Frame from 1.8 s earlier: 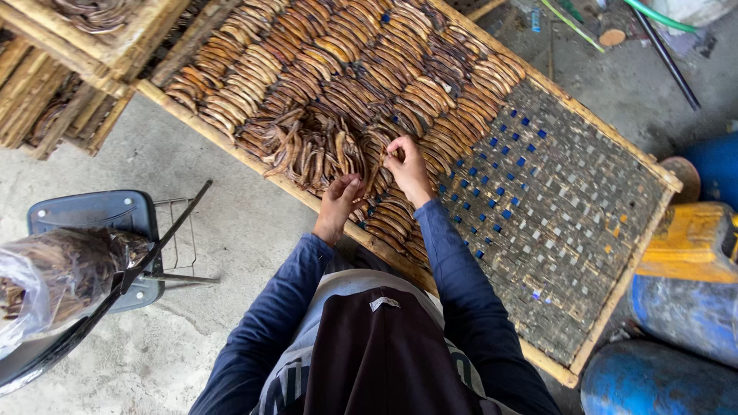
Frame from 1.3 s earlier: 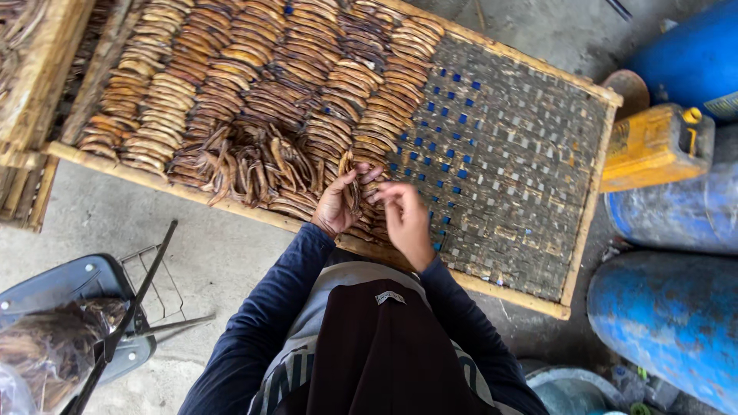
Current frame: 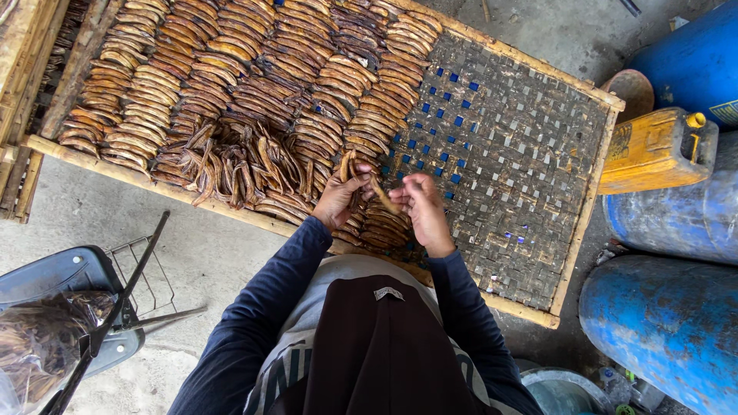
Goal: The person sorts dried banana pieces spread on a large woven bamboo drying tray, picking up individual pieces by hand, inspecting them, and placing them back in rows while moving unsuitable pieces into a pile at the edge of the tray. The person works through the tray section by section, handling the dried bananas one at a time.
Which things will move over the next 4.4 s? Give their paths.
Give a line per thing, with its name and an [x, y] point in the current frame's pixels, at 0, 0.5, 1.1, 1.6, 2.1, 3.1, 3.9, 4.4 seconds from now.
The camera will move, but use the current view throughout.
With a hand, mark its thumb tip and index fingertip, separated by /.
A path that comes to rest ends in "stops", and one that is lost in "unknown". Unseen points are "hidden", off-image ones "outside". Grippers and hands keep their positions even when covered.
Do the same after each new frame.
handful of dried banana pieces: [348, 175] [367, 166] [384, 188] [378, 178] [374, 194] [383, 184] [368, 194] [365, 174]
dried banana piece: [384, 196] [391, 177] [399, 204] [397, 206] hidden hidden hidden hidden
left hand: [365, 176]/[367, 168] [380, 176]/[385, 168] [388, 199]/[379, 187] [380, 189]/[374, 183] [385, 174]/[395, 190] [382, 194]/[377, 180] [384, 175]/[389, 192] [375, 176]/[376, 180]
right hand: [410, 187]/[406, 180] [393, 176]/[397, 170] [412, 209]/[415, 206] [421, 214]/[423, 211] [388, 187]/[390, 176] [414, 208]/[411, 205] [393, 183]/[397, 178] [412, 181]/[412, 172]

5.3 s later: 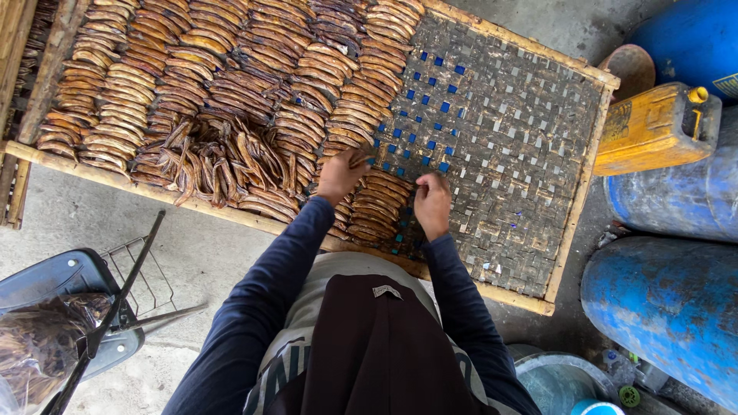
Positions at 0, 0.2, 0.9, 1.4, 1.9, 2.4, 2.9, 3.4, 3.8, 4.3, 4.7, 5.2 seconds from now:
handful of dried banana pieces: hidden hidden hidden hidden hidden hidden hidden hidden hidden hidden [271, 148] [290, 132]
dried banana piece: hidden hidden [378, 152] [387, 172] hidden hidden hidden hidden hidden hidden hidden hidden
dried banana piece: hidden hidden hidden hidden [384, 155] [390, 164] [392, 171] [392, 171] hidden hidden hidden hidden
dried banana piece: hidden hidden hidden hidden hidden hidden [367, 156] [387, 151] [389, 165] [397, 161] hidden hidden
left hand: [369, 165]/[361, 160] [359, 155]/[373, 164] [372, 161]/[370, 160] [375, 170]/[371, 158] [384, 158]/[385, 162] [377, 161]/[374, 151] [376, 170]/[369, 154] [372, 155]/[374, 150] [371, 163]/[374, 157] [288, 179]/[284, 170] [256, 207]/[251, 201] [278, 180]/[283, 176]
right hand: [423, 184]/[421, 181] [402, 171]/[404, 160] [397, 163]/[401, 158] [402, 178]/[405, 177] [393, 165]/[396, 152] [407, 168]/[407, 164] [417, 169]/[419, 161] [405, 153]/[403, 146] [409, 169]/[409, 167] [332, 163]/[331, 151] [278, 174]/[267, 137] [307, 148]/[303, 130]

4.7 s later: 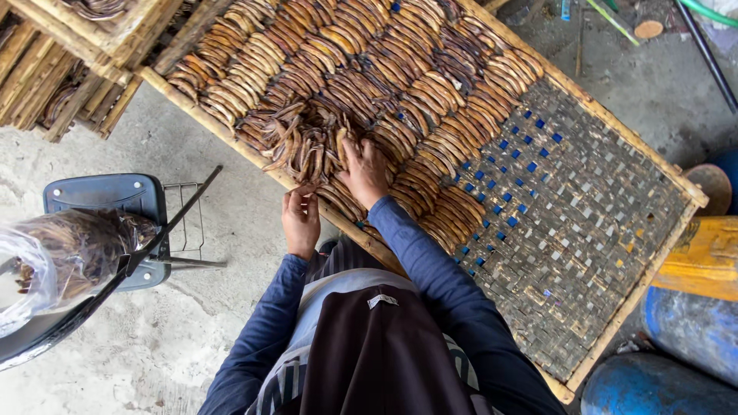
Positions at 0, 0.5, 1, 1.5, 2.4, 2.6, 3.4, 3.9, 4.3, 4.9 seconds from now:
handful of dried banana pieces: [345, 148] [366, 140] [382, 178] [398, 180] [424, 171] [422, 166] [431, 183] [424, 168] [437, 171] [437, 169]
dried banana piece: hidden hidden hidden [428, 188] [440, 197] [444, 201] hidden hidden hidden hidden
dried banana piece: hidden hidden hidden hidden hidden hidden [458, 180] [443, 188] [444, 191] [451, 198]
left hand: [313, 195]/[311, 189] [339, 179]/[344, 176] [372, 162]/[386, 163] [413, 172]/[409, 164] [420, 185]/[416, 171] [427, 177]/[420, 171] [444, 191]/[443, 188] [430, 181]/[420, 174] [435, 186]/[435, 169] [439, 187]/[436, 164]
right hand: [341, 173]/[346, 137] [376, 159]/[378, 141] [410, 173]/[410, 160] [440, 196]/[443, 188] [463, 210]/[462, 208] [471, 208]/[473, 205] [447, 194]/[449, 188] [455, 195]/[455, 186] [452, 193]/[456, 190] [475, 206]/[477, 204]

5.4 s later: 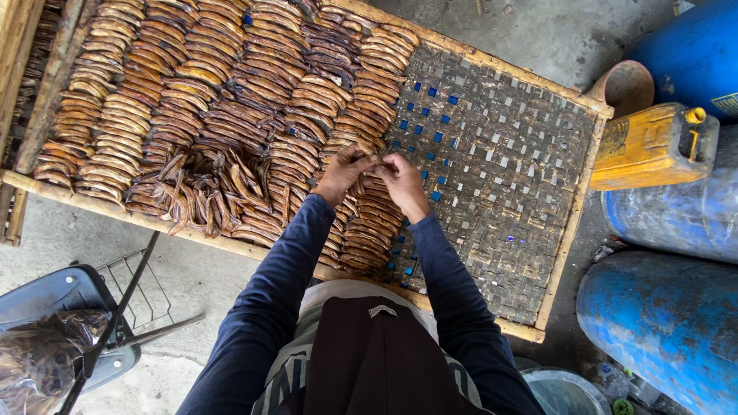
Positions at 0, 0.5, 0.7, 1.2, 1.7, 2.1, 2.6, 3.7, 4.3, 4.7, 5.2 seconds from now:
handful of dried banana pieces: [359, 164] [364, 157] [359, 156] [353, 153] [364, 180] hidden hidden hidden hidden hidden hidden
dried banana piece: [374, 163] [386, 171] [388, 173] [385, 172] hidden hidden hidden hidden hidden hidden hidden
dried banana piece: hidden hidden hidden hidden [380, 158] [386, 165] [393, 159] [392, 170] hidden hidden hidden
dried banana piece: hidden hidden hidden hidden hidden hidden hidden [362, 150] [371, 163] [389, 158] [391, 163]
left hand: [372, 161]/[372, 151] [371, 168]/[367, 157] [372, 171]/[370, 161] [363, 157]/[355, 154] [375, 158]/[379, 151] [384, 177]/[383, 171] [378, 159]/[373, 155] [371, 157]/[365, 155] [383, 142]/[387, 130] [386, 163]/[384, 149] [375, 159]/[378, 155]
right hand: [381, 171]/[380, 166] [402, 173]/[405, 166] [408, 178]/[410, 175] [406, 172]/[404, 167] [387, 167]/[388, 159] [391, 161]/[394, 152] [398, 156]/[394, 155] [423, 175]/[420, 173] [375, 171]/[364, 171] [397, 159]/[398, 152] [407, 166]/[407, 163]

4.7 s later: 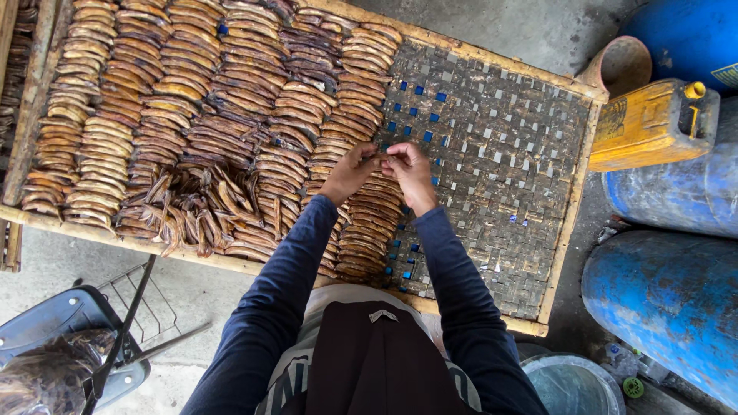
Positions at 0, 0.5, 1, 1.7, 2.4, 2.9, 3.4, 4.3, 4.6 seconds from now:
handful of dried banana pieces: hidden hidden hidden [254, 174] [286, 194] [331, 196] [337, 193] [362, 141] [371, 147]
dried banana piece: hidden hidden hidden hidden hidden hidden [364, 179] [386, 159] [387, 159]
left hand: [379, 163]/[377, 148] [367, 159]/[370, 155] [354, 167]/[356, 158] [248, 243]/[245, 239] [262, 179]/[295, 176] [325, 178]/[340, 179] [337, 171]/[343, 175] [377, 160]/[372, 145] [374, 161]/[365, 144]
right hand: [390, 157]/[390, 150] [401, 164]/[400, 161] [405, 161]/[404, 155] [273, 204]/[250, 181] [299, 194]/[294, 184] [348, 188]/[352, 172] [377, 182]/[386, 177] [400, 164]/[397, 155] [401, 160]/[401, 156]

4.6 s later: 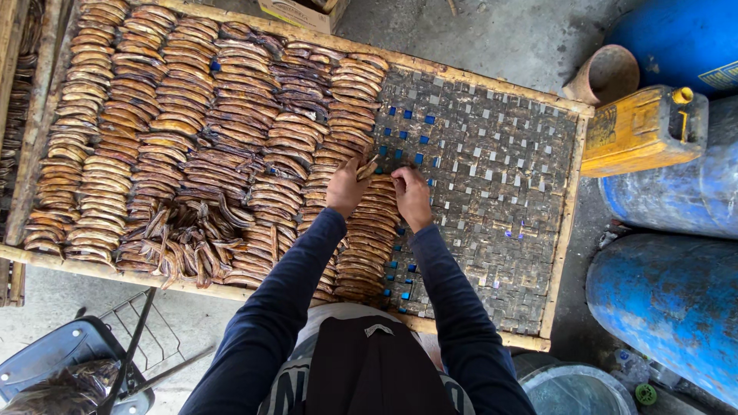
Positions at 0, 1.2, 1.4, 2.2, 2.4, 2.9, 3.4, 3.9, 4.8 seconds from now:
handful of dried banana pieces: [366, 166] [351, 165] [343, 158] [356, 162] [359, 164] [359, 147] [368, 156] [356, 177] [364, 151]
left hand: [369, 180]/[359, 163] [365, 166]/[368, 165] [356, 159]/[360, 159] [362, 164]/[364, 162] [370, 172]/[368, 167] [373, 157]/[368, 152] [369, 165]/[360, 155] [351, 154]/[367, 164] [382, 155]/[380, 150]
right hand: [396, 178]/[395, 174] [376, 178]/[382, 172] [395, 162]/[393, 155] [398, 164]/[400, 158] [373, 169]/[374, 157] [383, 163]/[381, 155] [397, 167]/[397, 165] [373, 164]/[373, 160] [381, 170]/[388, 154]

